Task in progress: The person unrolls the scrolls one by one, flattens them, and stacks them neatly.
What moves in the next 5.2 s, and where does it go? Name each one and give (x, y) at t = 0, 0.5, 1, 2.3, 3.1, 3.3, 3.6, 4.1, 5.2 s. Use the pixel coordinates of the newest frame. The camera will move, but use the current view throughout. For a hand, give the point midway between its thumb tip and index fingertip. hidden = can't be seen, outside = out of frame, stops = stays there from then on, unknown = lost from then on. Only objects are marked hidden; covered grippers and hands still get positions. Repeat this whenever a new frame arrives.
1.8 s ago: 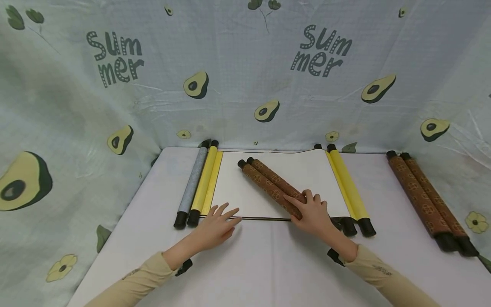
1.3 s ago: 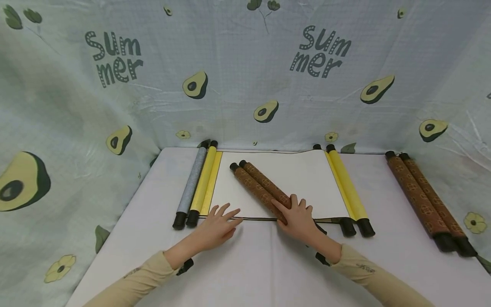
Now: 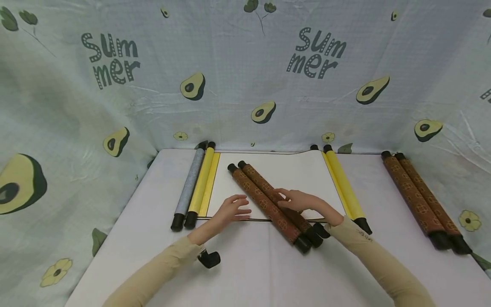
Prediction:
left hand: (243, 198) (242, 197) (245, 196) (246, 179) (255, 185) (254, 185) (253, 185) (248, 182) (256, 186)
right hand: (272, 197) (273, 185) (272, 190) (267, 185) (267, 187) (268, 187) (271, 187) (278, 185) (277, 190)

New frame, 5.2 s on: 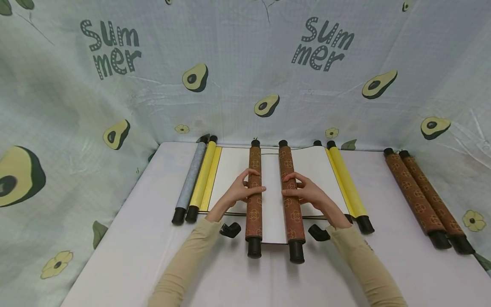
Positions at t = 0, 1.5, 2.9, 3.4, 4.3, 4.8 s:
left hand: (259, 182) (252, 185) (246, 185) (244, 187) (240, 190) (238, 192)
right hand: (280, 186) (288, 185) (295, 186) (298, 186) (301, 189) (303, 192)

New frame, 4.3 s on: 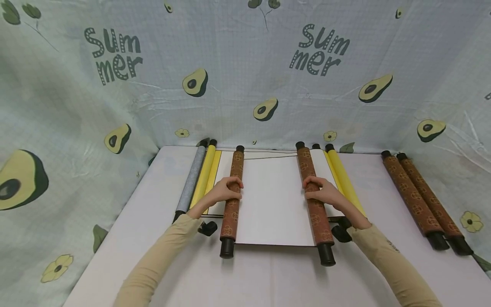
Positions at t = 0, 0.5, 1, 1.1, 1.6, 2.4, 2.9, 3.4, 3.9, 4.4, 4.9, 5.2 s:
left hand: (240, 192) (238, 194) (233, 191) (232, 191) (230, 193) (229, 192) (227, 191) (225, 188) (226, 187) (225, 184) (221, 182) (219, 182)
right hand: (300, 191) (301, 194) (306, 190) (307, 190) (310, 192) (316, 193) (320, 191) (323, 190) (327, 187) (327, 187) (330, 184) (333, 184)

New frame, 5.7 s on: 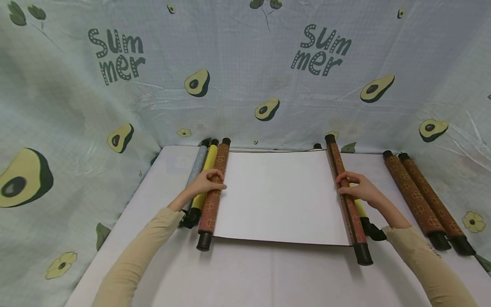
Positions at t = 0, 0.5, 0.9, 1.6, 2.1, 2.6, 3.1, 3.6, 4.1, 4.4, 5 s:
left hand: (222, 184) (220, 186) (220, 185) (219, 187) (216, 186) (214, 188) (214, 184) (214, 185) (211, 184) stops
right hand: (333, 185) (334, 188) (338, 187) (342, 187) (348, 188) (350, 193) (355, 191) (353, 193) (356, 192) (358, 191) (361, 191)

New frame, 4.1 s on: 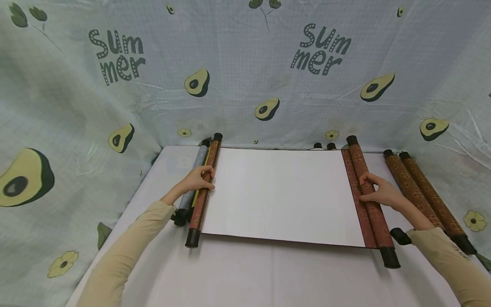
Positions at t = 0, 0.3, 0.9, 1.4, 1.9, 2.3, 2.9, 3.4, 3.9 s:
brown patterned scroll: (283, 191) (283, 190) (284, 190) (287, 191) (288, 190) (290, 185) (288, 180) stops
left hand: (211, 183) (211, 181) (209, 181) (206, 180) (208, 176) (209, 172) (210, 168) (211, 167) (215, 171)
right hand: (356, 191) (358, 191) (361, 190) (364, 191) (364, 189) (365, 185) (361, 177) (358, 174) (355, 178)

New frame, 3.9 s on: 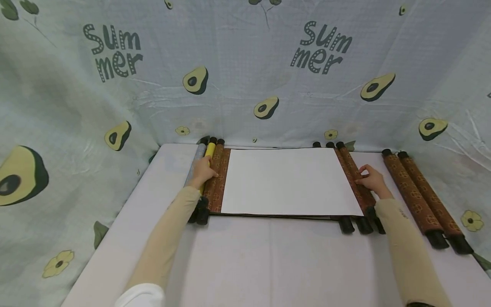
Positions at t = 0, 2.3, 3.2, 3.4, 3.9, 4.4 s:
left hand: (213, 170) (208, 223) (207, 216) (211, 214) (226, 211) (248, 210)

